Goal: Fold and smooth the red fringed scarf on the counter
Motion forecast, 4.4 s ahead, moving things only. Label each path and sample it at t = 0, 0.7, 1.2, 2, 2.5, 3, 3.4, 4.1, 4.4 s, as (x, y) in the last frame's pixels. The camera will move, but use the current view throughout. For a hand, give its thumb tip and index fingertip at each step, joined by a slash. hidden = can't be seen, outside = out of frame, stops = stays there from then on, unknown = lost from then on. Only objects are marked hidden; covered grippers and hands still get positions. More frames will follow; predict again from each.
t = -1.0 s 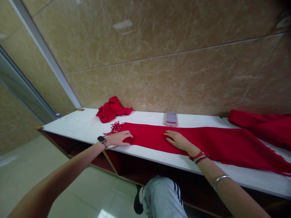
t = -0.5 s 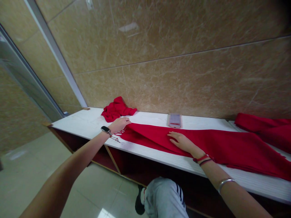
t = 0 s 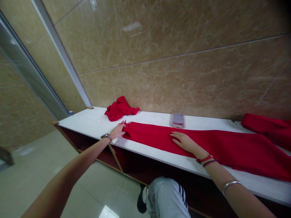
red fringed scarf: (166, 138) (167, 139) (167, 139) (165, 137) (165, 137) (165, 137) (164, 135) (162, 136) (158, 135)
left hand: (123, 131)/(125, 129) (130, 133)/(134, 128) (136, 132)/(138, 133) (136, 136)/(137, 133) (135, 136)/(134, 130) stops
right hand: (173, 139)/(169, 135) (173, 139)/(169, 135) (173, 140)/(169, 135) (173, 140)/(169, 135) (170, 138)/(167, 134) (137, 128)/(134, 127) (138, 124)/(136, 124) (135, 121)/(135, 122) (133, 121)/(133, 119)

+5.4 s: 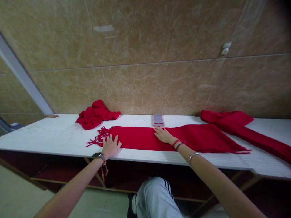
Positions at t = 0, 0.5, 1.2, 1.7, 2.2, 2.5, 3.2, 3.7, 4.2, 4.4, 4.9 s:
red fringed scarf: (150, 139) (150, 139) (150, 139) (150, 139) (152, 137) (153, 138) (154, 139) (156, 139) stops
left hand: (119, 142)/(116, 136) (148, 133)/(145, 127) (146, 133)/(144, 129) (140, 143)/(141, 139) (137, 146)/(141, 146) (137, 145)/(138, 146) (138, 148)/(139, 149) (149, 150)/(150, 147) (147, 146)/(149, 145) (147, 146)/(149, 146) (147, 148)/(151, 149)
right hand: (155, 134)/(153, 129) (160, 135)/(159, 130) (156, 144)/(154, 137) (156, 147)/(153, 140) (162, 148)/(155, 145) (163, 148)/(161, 148) (164, 150)/(159, 150) (163, 152)/(158, 150) (162, 149)/(157, 146) (163, 147)/(160, 146) (164, 148)/(161, 150)

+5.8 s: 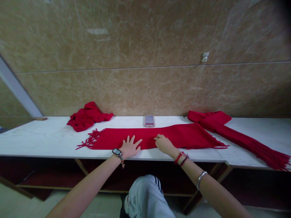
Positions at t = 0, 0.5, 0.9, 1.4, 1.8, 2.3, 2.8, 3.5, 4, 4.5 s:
red fringed scarf: (145, 138) (145, 138) (145, 138) (145, 138) (145, 138) (150, 134) (151, 135) (151, 135) (148, 135) (148, 135)
right hand: (155, 141)/(154, 141) (152, 140)/(149, 135) (146, 139)/(143, 134) (153, 137)/(152, 130) (158, 144)/(155, 137) (160, 146)/(157, 146) (161, 147)/(158, 148) (161, 144)/(157, 142) (150, 143)/(148, 137) (151, 135)/(150, 129)

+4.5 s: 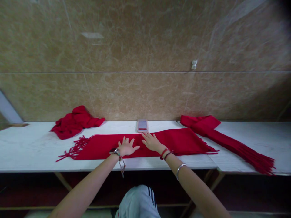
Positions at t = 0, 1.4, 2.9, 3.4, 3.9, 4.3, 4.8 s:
left hand: (140, 148)/(133, 141) (100, 139)/(98, 137) (123, 156)/(128, 147) (123, 146)/(127, 140) (124, 146)/(125, 140) (124, 146)/(125, 140) (134, 141)/(133, 135)

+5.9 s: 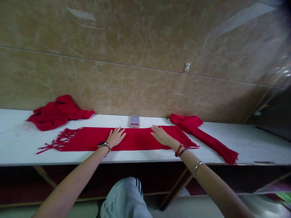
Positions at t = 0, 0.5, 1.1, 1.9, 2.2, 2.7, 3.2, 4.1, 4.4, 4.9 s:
left hand: (126, 134)/(125, 130) (90, 138)/(93, 134) (68, 141)/(74, 140) (62, 137)/(67, 135) (72, 134)/(77, 131) (74, 132)/(77, 131) (62, 140)/(68, 137) (46, 134)/(44, 137) (71, 148)/(70, 149) (70, 143)/(68, 143)
right hand: (152, 134)/(150, 128) (120, 146)/(119, 139) (119, 146)/(118, 139) (86, 142)/(86, 136) stops

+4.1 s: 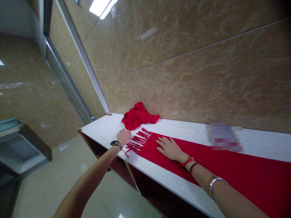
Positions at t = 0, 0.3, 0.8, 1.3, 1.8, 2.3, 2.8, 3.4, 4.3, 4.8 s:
red fringed scarf: (203, 161) (203, 161) (203, 161) (203, 161) (203, 161) (203, 161) (203, 161) (210, 155) (221, 153) outside
left hand: (130, 133)/(129, 134) (145, 150)/(144, 150) (144, 145)/(143, 145) (134, 137)/(131, 131) (157, 148)/(159, 141) (157, 145)/(157, 136) (195, 144)/(199, 141) (217, 144)/(214, 146) (226, 135)/(222, 133) outside

